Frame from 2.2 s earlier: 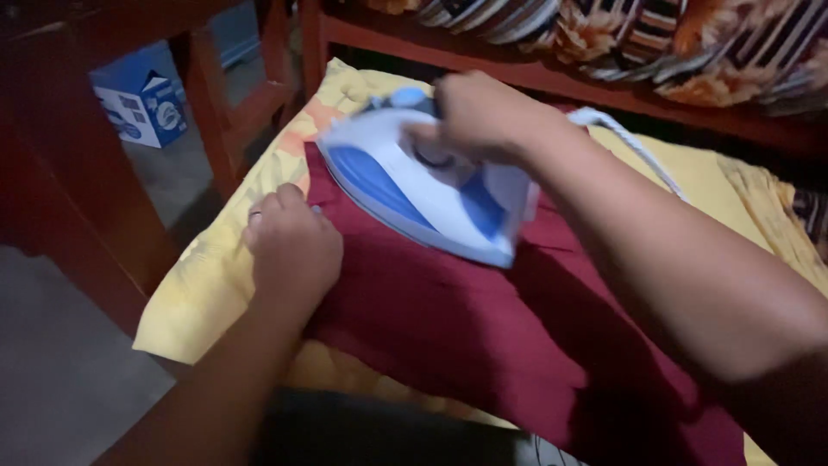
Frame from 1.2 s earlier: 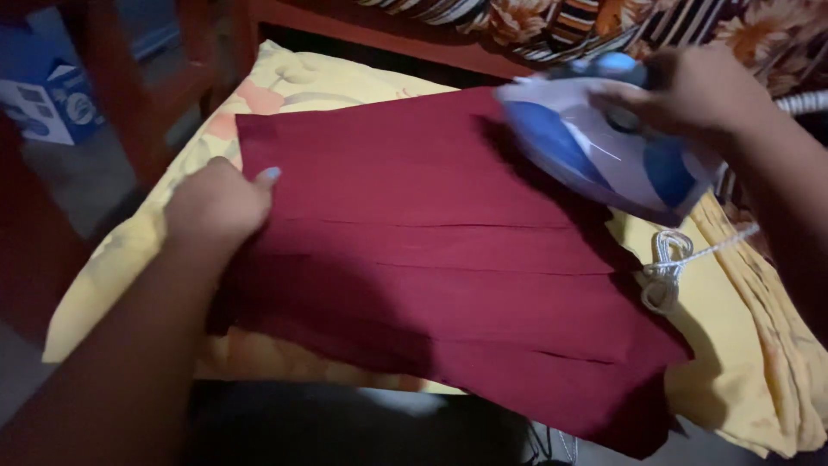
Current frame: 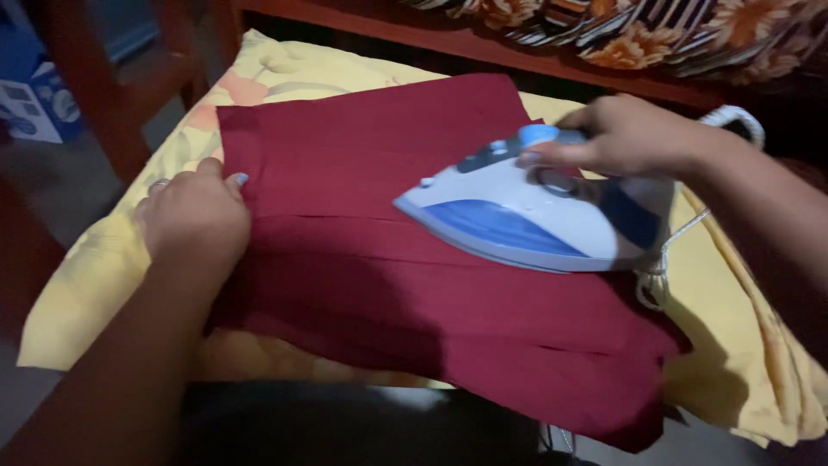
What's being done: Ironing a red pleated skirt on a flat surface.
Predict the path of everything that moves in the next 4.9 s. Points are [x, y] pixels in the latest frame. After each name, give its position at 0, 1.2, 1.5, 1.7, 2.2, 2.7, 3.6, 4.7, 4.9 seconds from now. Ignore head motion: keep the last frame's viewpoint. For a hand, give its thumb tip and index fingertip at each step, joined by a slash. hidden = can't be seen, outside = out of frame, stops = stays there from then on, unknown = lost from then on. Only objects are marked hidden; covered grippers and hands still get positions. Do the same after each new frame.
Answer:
white and blue steam iron: [543, 207] [357, 172] [342, 169] [313, 171] [312, 182] [368, 179] [408, 147] [432, 157] [390, 180]
red pleated skirt: [420, 246] [420, 246] [420, 246] [420, 246] [420, 246] [420, 246] [420, 246] [395, 255] [405, 270]
left hand: [241, 179]/[215, 180] [234, 202]/[219, 178] [232, 208]/[227, 187] [229, 211]/[204, 187] [205, 215]/[202, 173] [213, 208]/[212, 180] [274, 168]/[249, 127] [211, 188]/[181, 172] [213, 191]/[187, 192]
right hand: [536, 164]/[559, 149] [348, 110]/[407, 109] [343, 106]/[402, 114] [304, 98]/[371, 115] [290, 107]/[365, 125] [357, 120]/[410, 120] [405, 87]/[449, 85] [452, 106]/[478, 78] [405, 137]/[432, 110]

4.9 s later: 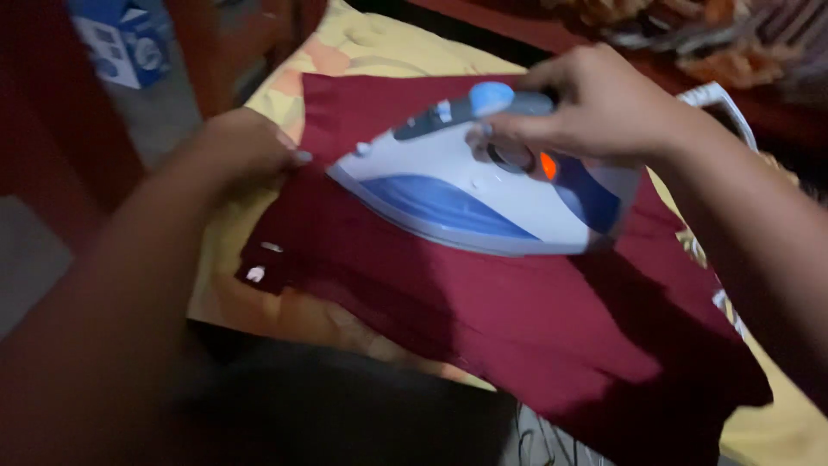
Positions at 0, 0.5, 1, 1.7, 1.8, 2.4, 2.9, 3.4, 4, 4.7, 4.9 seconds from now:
white and blue steam iron: [489, 179] [468, 213] [540, 215] [802, 257] [803, 256] [779, 264] stops
red pleated skirt: [485, 272] [480, 292] [481, 283] [480, 235] [479, 239] [460, 245] [454, 228] [452, 204] [490, 204] [482, 181] [469, 181]
left hand: [284, 163]/[260, 160] [311, 168]/[258, 166] [314, 156]/[293, 164] [320, 136]/[269, 158] [323, 137]/[271, 143] [320, 110]/[298, 85] [318, 83]/[293, 26] [309, 94]/[266, 63] [322, 56]/[297, 47] [316, 103]/[290, 82] [315, 107]/[296, 90]
right hand: [494, 134]/[521, 110] [467, 168]/[500, 158] [527, 175]/[559, 164] [788, 196]/[785, 201] [791, 189]/[787, 192] [596, 127]/[621, 129] [575, 130]/[580, 139] [620, 99]/[647, 89] [418, 334]/[385, 285] [433, 265]/[474, 303] [447, 288]/[490, 297]

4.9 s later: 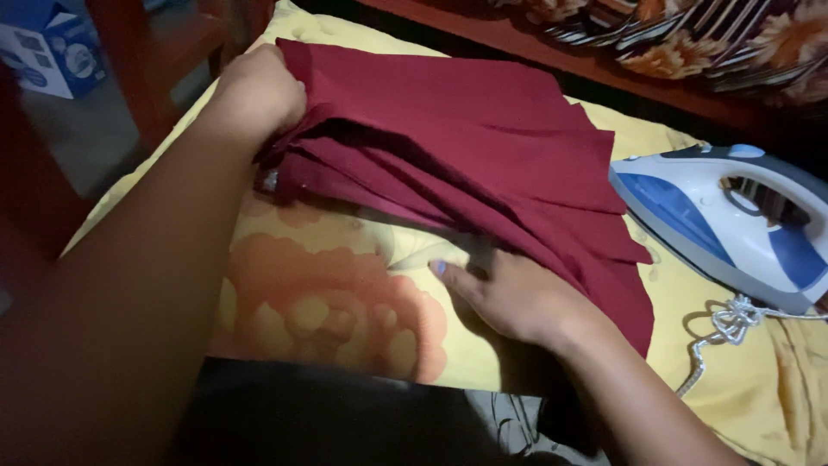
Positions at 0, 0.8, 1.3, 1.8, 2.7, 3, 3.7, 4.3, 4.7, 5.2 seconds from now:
red pleated skirt: [459, 155] [450, 159] [462, 158] [443, 172] [464, 185] [447, 173] [540, 176] [505, 158] [497, 154] [483, 177]
left hand: [299, 91]/[277, 75] [325, 122]/[326, 135] [318, 120]/[328, 134] [291, 124]/[278, 124] [361, 78]/[298, 106] [341, 84]/[290, 109] [188, 208]/[168, 218] [153, 238]/[148, 240] [176, 177]/[176, 180] [252, 128]/[255, 129]
right hand: [443, 260]/[482, 270] [715, 221]/[600, 248] [639, 232]/[617, 219] [707, 271]/[708, 285] [633, 170]/[637, 181] [649, 181]/[651, 194] [436, 261]/[415, 213] [413, 196]/[415, 162] [549, 191]/[537, 169] [689, 242]/[655, 227]

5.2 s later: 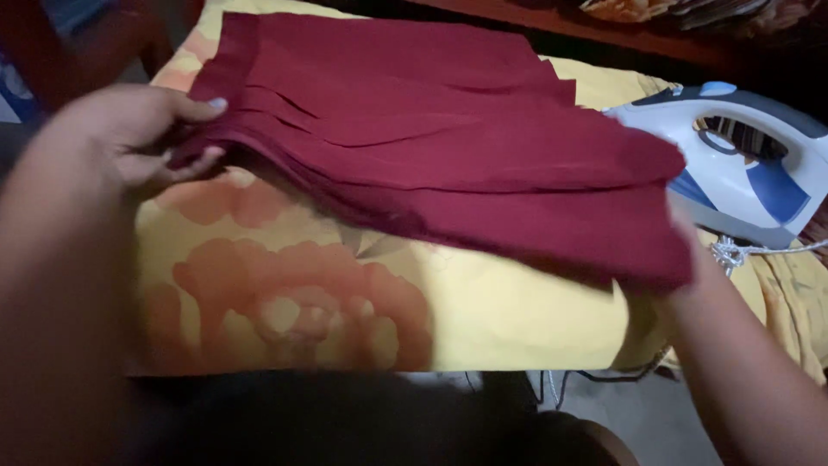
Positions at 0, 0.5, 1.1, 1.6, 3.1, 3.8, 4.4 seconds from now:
white and blue steam iron: [722, 158] [722, 158] [722, 158] [722, 158] hidden [497, 162] [409, 154]
red pleated skirt: [427, 136] [411, 143] [413, 140] [401, 134] [384, 142] [384, 142] [369, 100]
left hand: [169, 113]/[174, 114] [220, 106]/[218, 104] [205, 102]/[203, 99] [447, 233]/[453, 179] [456, 204]/[431, 160] [232, 113]/[201, 98] [231, 117]/[197, 97]
right hand: [637, 174]/[607, 165] [618, 224]/[622, 220] [651, 251]/[641, 220] [493, 224]/[487, 169] unknown

